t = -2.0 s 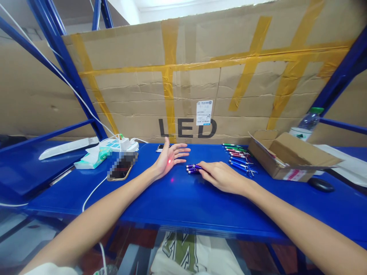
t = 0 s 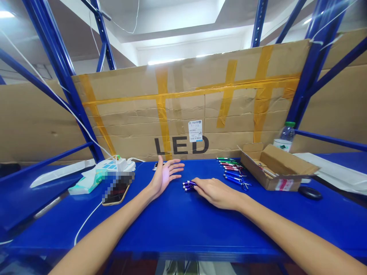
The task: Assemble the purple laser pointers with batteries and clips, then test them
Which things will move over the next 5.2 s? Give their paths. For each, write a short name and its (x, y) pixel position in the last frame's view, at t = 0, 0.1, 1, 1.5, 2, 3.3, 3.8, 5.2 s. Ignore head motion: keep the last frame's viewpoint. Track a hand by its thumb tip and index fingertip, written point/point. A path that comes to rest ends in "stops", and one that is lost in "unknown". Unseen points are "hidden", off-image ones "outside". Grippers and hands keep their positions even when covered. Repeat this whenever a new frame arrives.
purple laser pointer: (192, 189) (192, 189) (191, 188) (191, 189) (191, 189) (192, 190) (201, 202) (201, 202)
right hand: (194, 188)/(195, 191) (194, 189)/(195, 191) (194, 187)/(198, 192) (195, 188)/(198, 193) (195, 189)/(196, 192) (195, 193)/(197, 193) (195, 188)/(194, 189) (196, 184)/(190, 183)

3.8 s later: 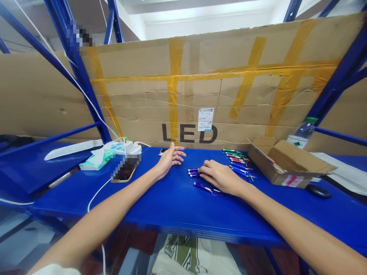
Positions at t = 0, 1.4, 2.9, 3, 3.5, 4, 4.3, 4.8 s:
purple laser pointer: (197, 174) (197, 172) (197, 172) (197, 172) (201, 181) stops
right hand: (200, 175)/(199, 176) (202, 170)/(196, 169) (202, 171)/(197, 169) (202, 172)/(197, 171) (200, 175)/(195, 174) (201, 171)/(202, 171) (202, 169)/(199, 169) (202, 172)/(197, 173)

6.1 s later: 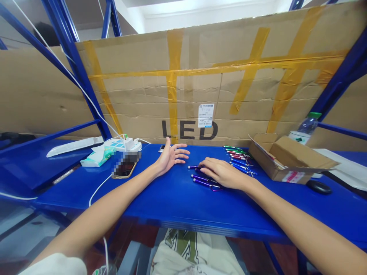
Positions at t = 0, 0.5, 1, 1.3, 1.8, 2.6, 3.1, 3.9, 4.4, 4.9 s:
purple laser pointer: (205, 183) (205, 183) (205, 183) (205, 183) (205, 183) (205, 183) (203, 191) hidden hidden hidden
purple laser pointer: (202, 179) (202, 179) (202, 179) (202, 179) (202, 179) (202, 179) (201, 188) hidden hidden hidden
purple laser pointer: (197, 167) (201, 176) (201, 176) (201, 176) (201, 176) (201, 176) (200, 184) hidden hidden hidden
purple laser pointer: (202, 167) (202, 169) (203, 164) (204, 163) (203, 161) (202, 166) (204, 178) hidden hidden hidden
left hand: (168, 135)/(188, 146) (168, 136)/(187, 146) (168, 136)/(188, 146) (168, 135)/(188, 146) (169, 136)/(188, 146) (169, 135)/(188, 147) (170, 137)/(187, 148) (190, 154)/(192, 157) (174, 150)/(171, 145) (172, 150)/(170, 146)
right hand: (201, 168)/(197, 169) (202, 169)/(201, 169) (201, 166)/(196, 164) (202, 166)/(196, 163) (202, 166)/(194, 161) (201, 168)/(195, 167) (196, 184)/(201, 177) (236, 170)/(240, 168) (210, 157)/(212, 153) (209, 158)/(207, 154)

